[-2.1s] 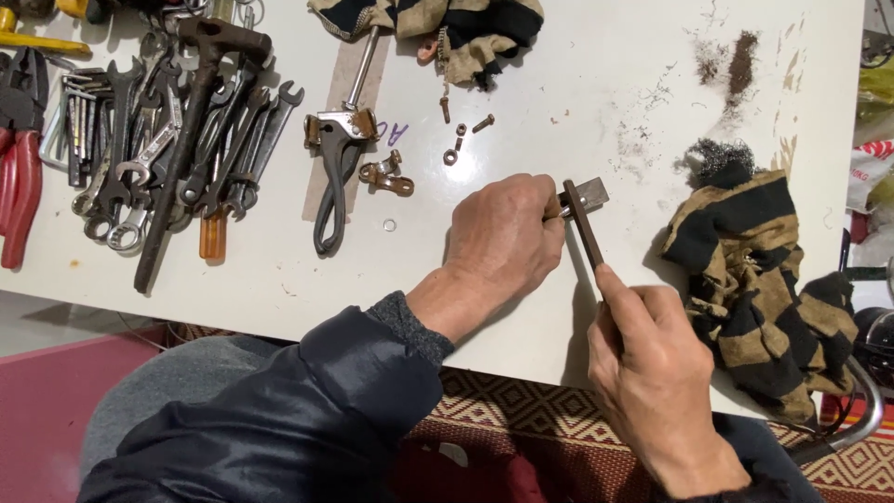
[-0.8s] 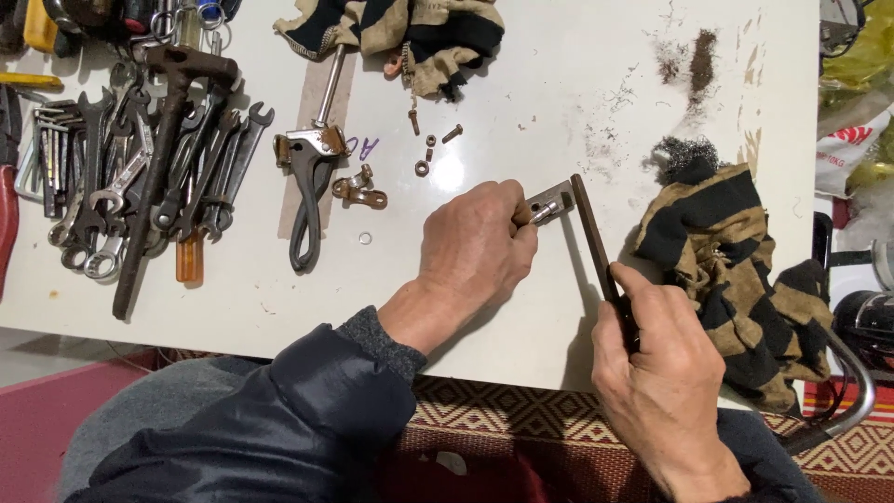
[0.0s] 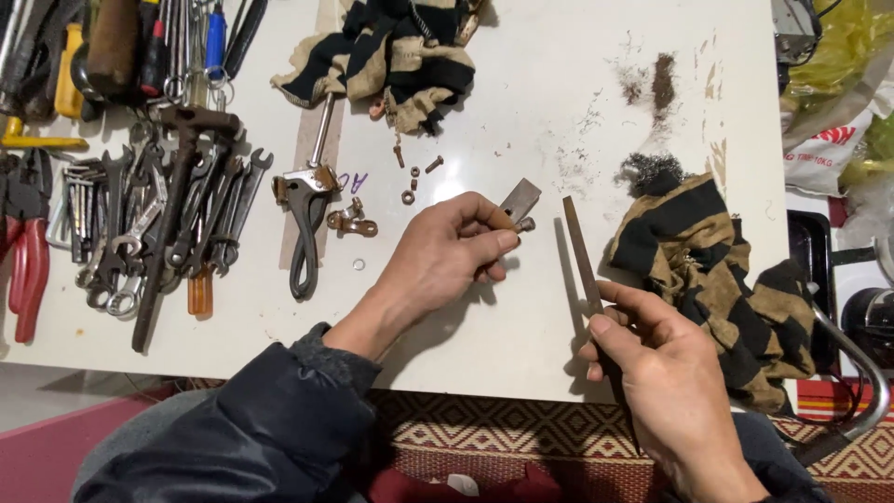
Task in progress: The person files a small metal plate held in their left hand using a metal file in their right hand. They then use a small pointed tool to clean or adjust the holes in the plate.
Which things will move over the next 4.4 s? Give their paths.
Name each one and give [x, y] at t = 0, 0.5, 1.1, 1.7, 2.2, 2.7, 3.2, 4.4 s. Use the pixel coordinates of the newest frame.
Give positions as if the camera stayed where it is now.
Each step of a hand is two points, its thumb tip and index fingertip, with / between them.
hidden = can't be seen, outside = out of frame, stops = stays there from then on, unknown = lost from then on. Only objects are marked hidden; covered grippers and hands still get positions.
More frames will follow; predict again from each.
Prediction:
flat metal file with pointed tang: [598, 313] [601, 320] [577, 323] [607, 318] [596, 333] [622, 320] [611, 334] [637, 284]
small metal eye bolt: [522, 226] [506, 224] [500, 227] [505, 242] [513, 239] [503, 243] [507, 252] [512, 240]
left hand: [514, 237]/[511, 237] [496, 228]/[511, 212] [490, 227]/[504, 216] [503, 225]/[494, 261] [507, 232]/[512, 238] [498, 222]/[506, 255] [508, 229]/[490, 267] [504, 237]/[515, 237]
right hand: [596, 319]/[594, 290] [599, 331]/[596, 293] [577, 331]/[563, 301] [599, 324]/[600, 288] [585, 341]/[591, 300] [615, 324]/[606, 286] [599, 333]/[590, 306] [631, 309]/[617, 285]

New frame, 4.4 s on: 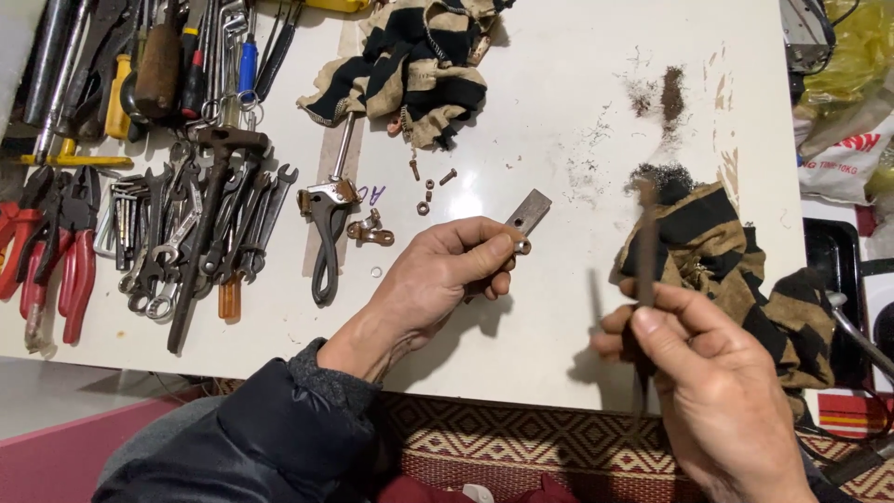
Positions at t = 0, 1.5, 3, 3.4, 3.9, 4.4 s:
flat metal file with pointed tang: [644, 291] [655, 304] [627, 308] [619, 303] [618, 301] [619, 293]
small metal eye bolt: [520, 247] [493, 237] stops
left hand: [511, 245]/[522, 245] [485, 232]/[499, 231] [488, 218]/[499, 225] [488, 222]/[496, 231] [487, 225]/[496, 230] [485, 210]/[487, 250]
right hand: [638, 315]/[625, 292] [614, 309]/[613, 268] [583, 290]/[585, 265] [578, 295]/[585, 264] [578, 288]/[580, 264] [565, 284]/[580, 261]

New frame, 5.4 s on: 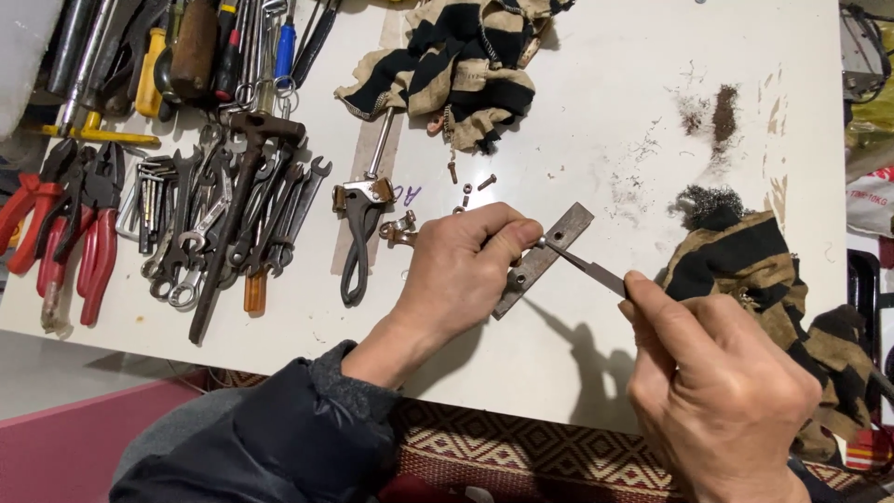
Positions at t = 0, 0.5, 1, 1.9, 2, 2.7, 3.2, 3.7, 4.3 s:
flat metal file with pointed tang: [670, 317] [668, 321] [643, 342] [651, 344] [652, 346] [660, 347] [682, 337] [685, 338] [676, 344]
left hand: [536, 229]/[541, 243] [531, 226]/[538, 242] [535, 224]/[534, 250] [537, 225]/[508, 266] [536, 225]/[520, 276] [537, 250]/[544, 251] [538, 245]/[540, 262] [535, 235]/[519, 274] [531, 243]/[540, 252]
right hand: [643, 295]/[636, 276] [628, 299]/[634, 278] [615, 321]/[613, 300] [619, 319]/[621, 295] [619, 323]/[619, 297] [617, 334]/[617, 311] [630, 317]/[637, 294] [621, 314]/[637, 297] [623, 321]/[631, 294]

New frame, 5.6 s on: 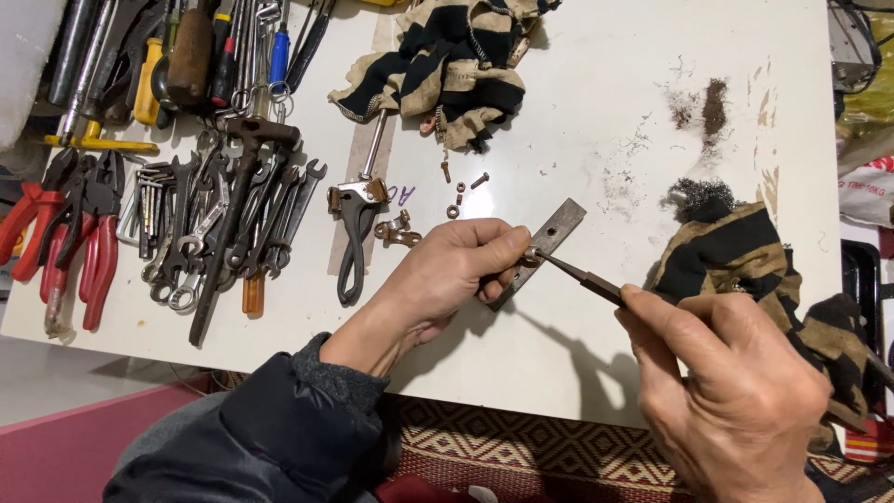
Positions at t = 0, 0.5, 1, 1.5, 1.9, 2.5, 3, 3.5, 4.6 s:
flat metal file with pointed tang: [679, 326] [663, 337] [657, 328] [622, 328] [622, 323] [623, 331] [616, 342] [615, 364] [610, 361]
small metal eye bolt: [531, 254] [530, 254] [525, 254] [522, 268] [522, 261] [524, 261] [513, 272] [513, 292] [512, 289]
left hand: [529, 235]/[511, 266] [524, 237]/[532, 246] [522, 236]/[502, 272] [518, 253]/[517, 257] [516, 248]/[512, 254] [522, 248]/[513, 256] [512, 262]/[504, 268] [514, 282]/[501, 283] [513, 276]/[493, 282]
right hand: [625, 310]/[635, 287] [621, 327]/[616, 300] [616, 311]/[615, 287] [587, 324]/[587, 296] [586, 321]/[581, 291] [590, 318]/[583, 293] [586, 326]/[572, 301] [584, 349]/[573, 319] [586, 351]/[568, 319]

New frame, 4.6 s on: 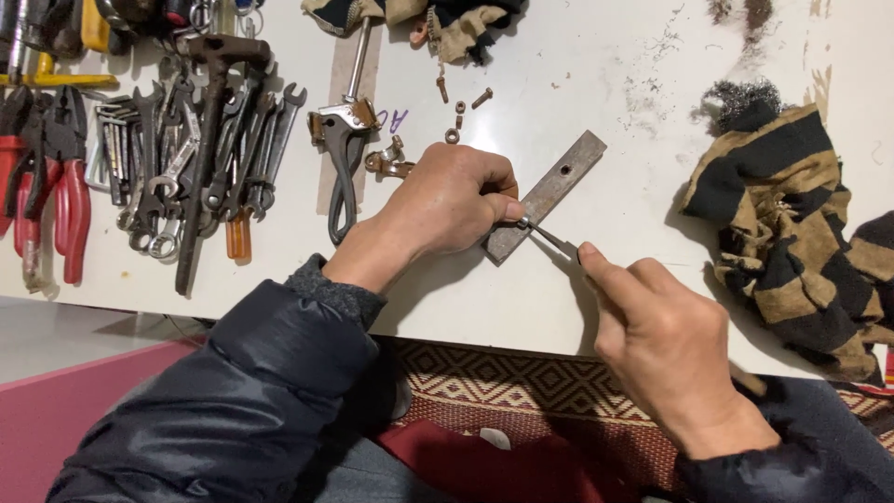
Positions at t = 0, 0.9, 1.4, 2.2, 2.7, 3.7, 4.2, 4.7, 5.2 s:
flat metal file with pointed tang: [631, 295] [630, 295] [629, 306] [636, 301] [653, 290] [626, 316] [636, 307] [651, 299] [640, 298]
left hand: [523, 208]/[502, 215] [520, 203]/[507, 202] [521, 213]/[509, 211] [527, 207]/[512, 216] [526, 215]/[500, 222] [528, 217]/[516, 220] [522, 223]/[518, 205] [527, 221]/[511, 222] [530, 220]/[508, 226]
right hand: [605, 285]/[585, 252] [590, 278]/[576, 265] [592, 279]/[579, 266] [590, 277]/[586, 252] [637, 269]/[587, 244] [589, 292]/[575, 273] [592, 283]/[581, 280] [619, 266]/[588, 255] [589, 288]/[589, 259]

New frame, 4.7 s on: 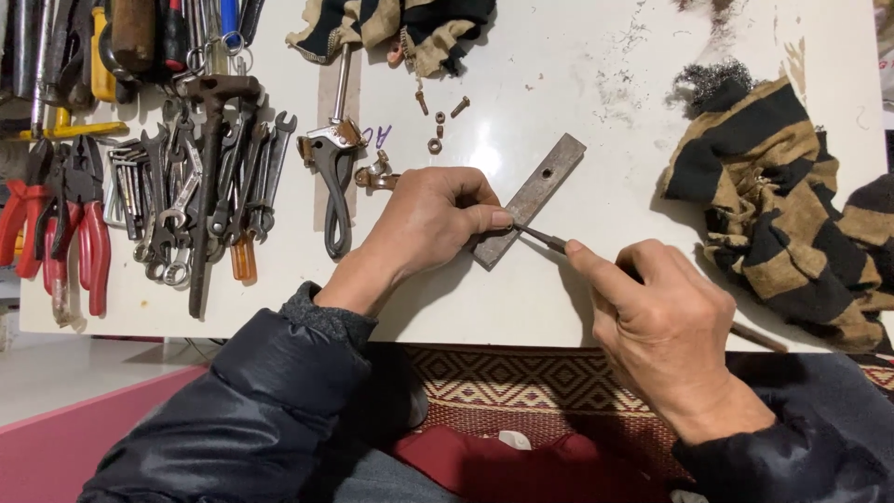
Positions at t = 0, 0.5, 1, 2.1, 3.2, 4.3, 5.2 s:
flat metal file with pointed tang: [636, 282] [625, 283] [619, 294] [636, 285] [628, 290] [671, 265] [665, 281]
small metal eye bolt: [510, 224] [513, 228] [512, 229] [510, 224] [507, 213] [515, 206] [525, 203]
left hand: [510, 218]/[495, 220] [513, 217]/[492, 225] [510, 216]/[490, 226] [505, 220]/[495, 223] [501, 206]/[499, 210] [511, 192]/[505, 218] [516, 186]/[514, 213]
right hand: [603, 254]/[569, 245] [575, 278]/[572, 249] [576, 279]/[568, 257] [598, 267]/[577, 246] [588, 273]/[578, 245] [605, 239]/[595, 224] [621, 258]/[606, 229]

